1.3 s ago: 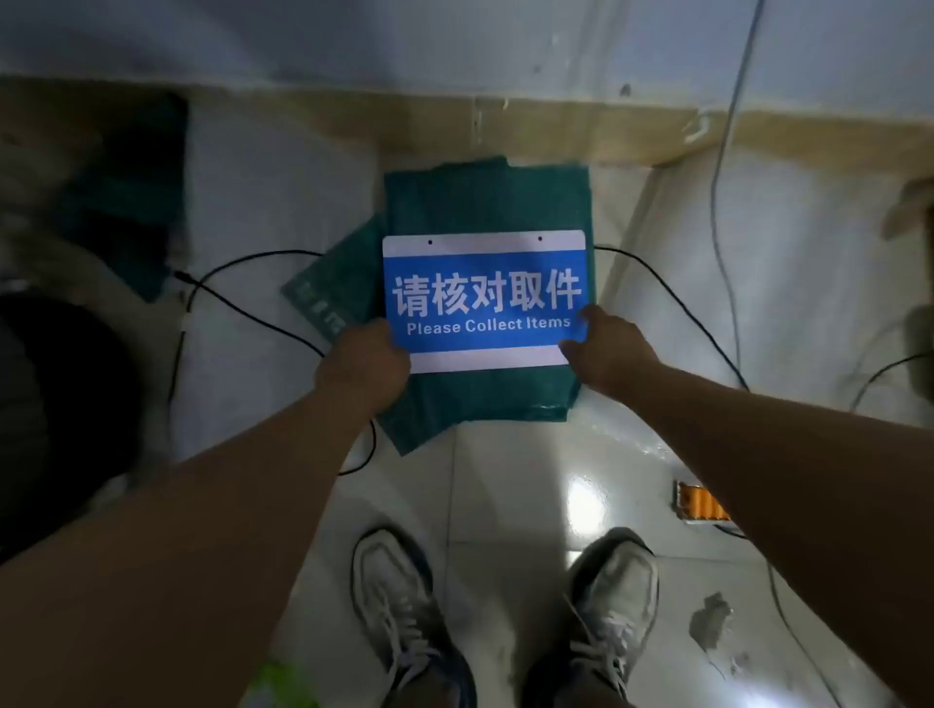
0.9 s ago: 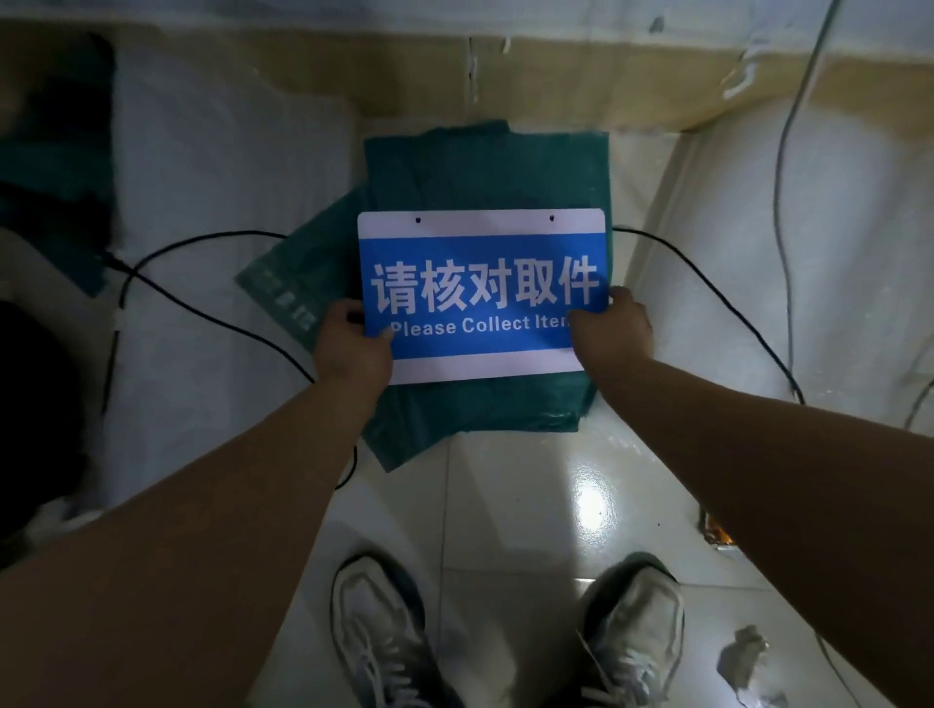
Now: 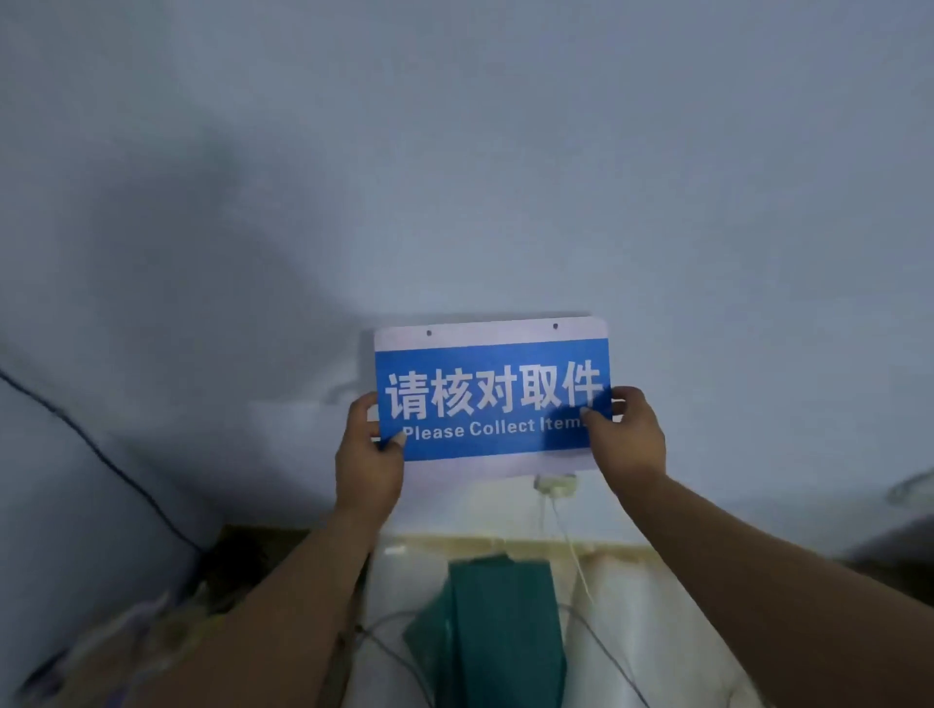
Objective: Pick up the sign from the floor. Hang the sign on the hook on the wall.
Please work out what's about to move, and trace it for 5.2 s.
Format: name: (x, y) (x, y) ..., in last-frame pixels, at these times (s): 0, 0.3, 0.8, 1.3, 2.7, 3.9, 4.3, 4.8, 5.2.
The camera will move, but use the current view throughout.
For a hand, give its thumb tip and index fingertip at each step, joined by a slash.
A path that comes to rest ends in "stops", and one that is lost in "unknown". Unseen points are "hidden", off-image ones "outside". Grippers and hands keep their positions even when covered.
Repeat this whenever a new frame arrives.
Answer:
blue and white sign: (495, 399) (509, 104) hidden hidden hidden hidden hidden hidden hidden
left hand: (401, 436)/(385, 399) (331, 170)/(288, 97) unknown
right hand: (591, 410)/(605, 395) (692, 125)/(733, 99) unknown

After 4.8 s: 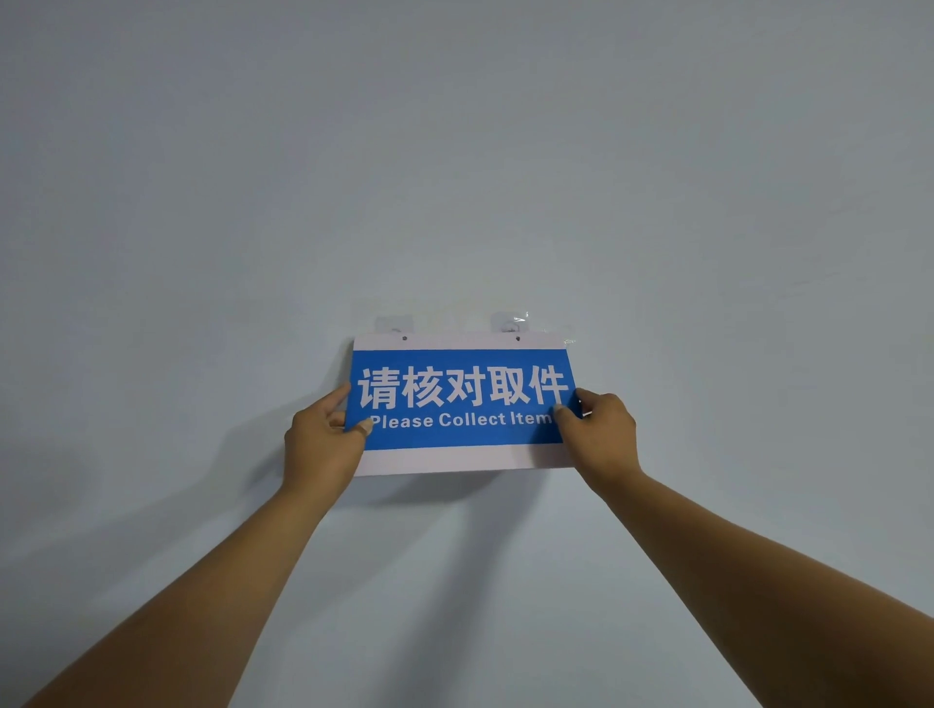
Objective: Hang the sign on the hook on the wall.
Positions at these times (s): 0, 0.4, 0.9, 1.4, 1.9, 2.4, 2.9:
left hand: (369, 420)/(350, 381) (363, 427)/(341, 389) (361, 426)/(342, 385) (362, 416)/(346, 382) (368, 440)/(349, 405) (386, 448)/(362, 416) (380, 419)/(351, 396)
right hand: (560, 403)/(558, 408) (556, 408)/(556, 408) (551, 421)/(551, 422) (546, 419)/(553, 407) (555, 421)/(559, 406) (545, 432)/(553, 417) (538, 410)/(554, 389)

